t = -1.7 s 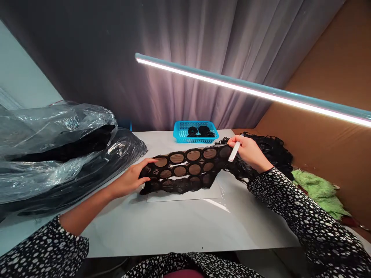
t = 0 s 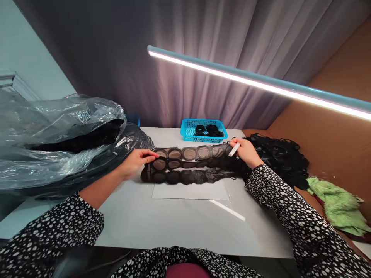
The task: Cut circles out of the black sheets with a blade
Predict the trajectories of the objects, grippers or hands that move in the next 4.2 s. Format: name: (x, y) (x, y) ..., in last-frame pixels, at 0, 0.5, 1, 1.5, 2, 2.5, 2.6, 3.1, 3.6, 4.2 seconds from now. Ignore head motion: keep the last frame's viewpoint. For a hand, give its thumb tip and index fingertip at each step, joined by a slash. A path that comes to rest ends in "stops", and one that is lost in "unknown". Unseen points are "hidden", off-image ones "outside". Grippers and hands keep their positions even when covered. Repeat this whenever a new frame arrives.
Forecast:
black sheet with circle pattern: (187, 165) (183, 161) (180, 172) (176, 170) (171, 168) stops
white-handled blade: (234, 150) (229, 182) (230, 199) (243, 157) (227, 160) (224, 164) (225, 161) (228, 148) (221, 149) hidden
left hand: (158, 157)/(160, 155) (141, 164)/(142, 166) (135, 187)/(136, 191) (205, 180)/(208, 170) (208, 186)/(213, 173) (209, 187)/(213, 174) (209, 186)/(213, 174) (212, 179)/(212, 165) stops
right hand: (230, 143)/(230, 146) (222, 172)/(224, 176) (223, 192)/(224, 195) (224, 153)/(220, 157) (216, 166)/(218, 168) (214, 169)/(215, 170) (212, 172)/(212, 173) (218, 149)/(218, 153) (211, 156)/(212, 157) (208, 161)/(208, 161)

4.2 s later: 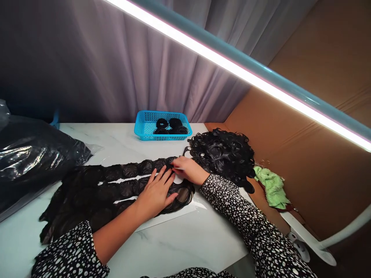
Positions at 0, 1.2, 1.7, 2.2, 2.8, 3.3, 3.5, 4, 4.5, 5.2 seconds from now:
white-handled blade: hidden (202, 189) (198, 193) (231, 162) (185, 194) (181, 196) (177, 228) (180, 176) (176, 175) (195, 150)
left hand: (177, 192)/(176, 176) (177, 228)/(185, 207) (177, 227)/(185, 206) (176, 225)/(184, 207) (159, 235)/(166, 213) (158, 234)/(166, 214) (158, 235)/(166, 215) outside/(185, 269) (160, 213)/(162, 192) (159, 214)/(163, 193)
right hand: (172, 171)/(172, 171) (186, 200)/(192, 203) (184, 203)/(190, 206) (223, 161)/(222, 164) (168, 205)/(173, 206) (165, 210)/(170, 211) (169, 209)/(169, 212) (167, 184)/(170, 187) (163, 186)/(166, 186) (180, 155)/(187, 160)

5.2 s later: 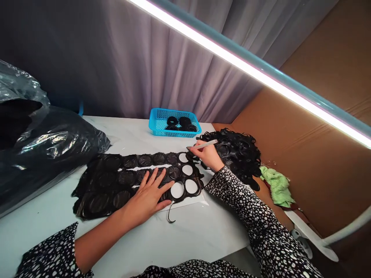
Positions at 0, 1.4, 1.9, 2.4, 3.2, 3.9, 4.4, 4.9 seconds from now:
white-handled blade: (205, 144) (235, 148) (180, 153) (181, 154) (174, 147) (168, 156) (190, 138) (157, 154)
left hand: (171, 200)/(174, 182) (175, 185)/(174, 171) (171, 179)/(169, 166) (171, 178)/(170, 166) (159, 181)/(156, 168) (159, 182)/(157, 169) (158, 183)/(156, 169) (143, 186)/(141, 172)
right hand: (191, 148)/(197, 153) (223, 148)/(227, 153) (171, 162)/(176, 161) (170, 163)/(172, 164) (162, 153)/(167, 156) (157, 165)/(161, 166) (185, 138)/(184, 141) (144, 160)/(150, 162)

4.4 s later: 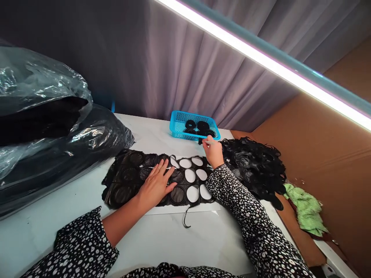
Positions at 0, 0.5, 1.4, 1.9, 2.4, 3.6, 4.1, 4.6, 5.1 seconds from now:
white-handled blade: (210, 141) (177, 153) (180, 153) (182, 153) (175, 156) (175, 155) (173, 163) (221, 140) (193, 168)
left hand: (175, 182)/(174, 168) (162, 182)/(160, 169) (162, 182)/(161, 169) (160, 179)/(160, 165) (160, 178)/(161, 169) (160, 178)/(161, 169) (157, 178)/(161, 168) (157, 177)/(160, 168) (173, 200)/(176, 184)
right hand: (204, 141)/(203, 143) (165, 158)/(170, 160) (166, 161)/(165, 164) (168, 160)/(171, 162) (163, 165)/(165, 166) (163, 164)/(164, 164) (166, 160)/(166, 162) (208, 139)/(209, 144) (180, 174)/(181, 176)

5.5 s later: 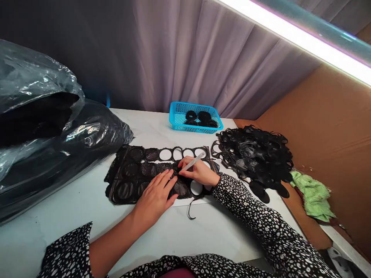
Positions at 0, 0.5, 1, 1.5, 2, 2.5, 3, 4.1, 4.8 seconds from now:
white-handled blade: (192, 163) (200, 156) (279, 162) (199, 183) (191, 216) (183, 180) (177, 186) (177, 165) (182, 163)
black cut-out circle: hidden hidden hidden hidden hidden hidden (162, 174) hidden (169, 162)
left hand: (175, 192)/(177, 178) (175, 193)/(178, 179) (172, 200)/(177, 186) (174, 213)/(180, 197) (172, 213)/(179, 198) (162, 218)/(163, 202) (159, 221)/(162, 204) (162, 196)/(160, 181) (161, 196)/(162, 181)
right hand: (180, 172)/(185, 172) (194, 154)/(191, 155) (255, 155)/(258, 162) (182, 192)/(188, 196) (181, 197)/(181, 198) (169, 187)/(171, 190) (162, 198)/(167, 199) (163, 174)/(168, 176) (175, 159)/(175, 164)

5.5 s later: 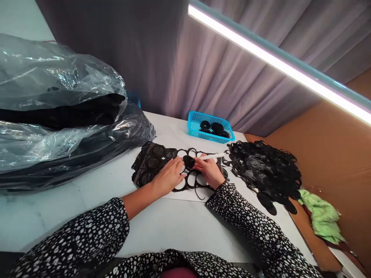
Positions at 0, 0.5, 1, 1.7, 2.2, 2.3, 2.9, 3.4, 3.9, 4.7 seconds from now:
white-handled blade: (211, 157) (264, 174) (312, 164) (179, 159) (173, 169) (167, 188) (181, 148) (180, 148) (198, 131) (166, 146)
left hand: (184, 175)/(185, 166) (182, 178)/(185, 169) (177, 158)/(182, 136) (160, 185)/(163, 174) (160, 185)/(164, 174) (159, 186)/(164, 175) (167, 170)/(168, 160) (168, 171)/(169, 161) (167, 172)/(168, 162) (154, 169)/(154, 160)
right hand: (195, 157)/(201, 161) (244, 158)/(247, 165) (277, 155)/(278, 158) (166, 168)/(169, 167) (164, 172)/(165, 175) (165, 172)/(165, 174) (170, 155)/(171, 155) (169, 156)/(170, 156) (186, 132)/(186, 136) (155, 154)/(158, 155)

